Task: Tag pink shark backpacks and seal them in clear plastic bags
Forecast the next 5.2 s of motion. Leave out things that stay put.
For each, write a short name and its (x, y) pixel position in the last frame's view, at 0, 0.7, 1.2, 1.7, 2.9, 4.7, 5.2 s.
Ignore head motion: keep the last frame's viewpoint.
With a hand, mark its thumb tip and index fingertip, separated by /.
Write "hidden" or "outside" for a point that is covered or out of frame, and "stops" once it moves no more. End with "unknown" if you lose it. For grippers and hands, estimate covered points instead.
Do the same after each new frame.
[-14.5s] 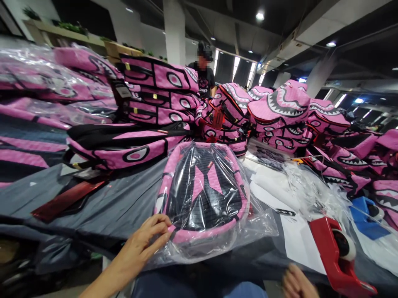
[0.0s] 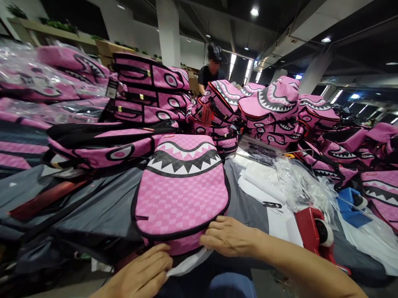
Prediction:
pink checkered shark backpack: (182, 192) (180, 192) (181, 189) (180, 191) (186, 190) hidden (195, 182)
white handle wrapping sheet: (190, 262) (182, 270) (207, 255) (211, 249) (185, 258) hidden (224, 233)
piece of clear tape: hidden hidden hidden hidden hidden (310, 272) (223, 247)
right hand: (205, 245)/(201, 244) (209, 253)/(213, 253) (217, 242)/(225, 240) (226, 221)/(227, 229) (196, 269)/(214, 253) (304, 261)/(297, 272) (227, 244)/(221, 251)

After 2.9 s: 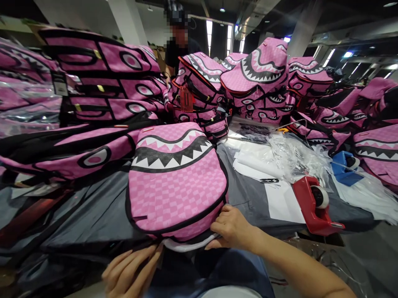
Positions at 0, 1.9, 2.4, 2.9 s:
pink checkered shark backpack: (177, 182) hidden (183, 174) (184, 174)
white handle wrapping sheet: (188, 245) hidden (219, 216) (219, 214)
piece of clear tape: hidden (308, 233) (224, 228) (220, 224)
right hand: (200, 252)/(216, 234) (302, 225)/(296, 235) (227, 225)/(224, 231) (211, 224)/(211, 224)

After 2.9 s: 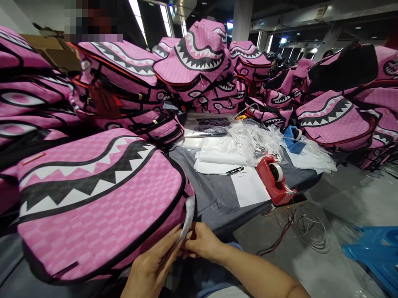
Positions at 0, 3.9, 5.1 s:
pink checkered shark backpack: (103, 205) (115, 205) (115, 205)
white handle wrapping sheet: (185, 225) outside outside
translucent white wrapping sheet: hidden (212, 253) (169, 245)
right hand: (169, 246)/(176, 242) (203, 245)/(208, 252) (163, 255)/(164, 250)

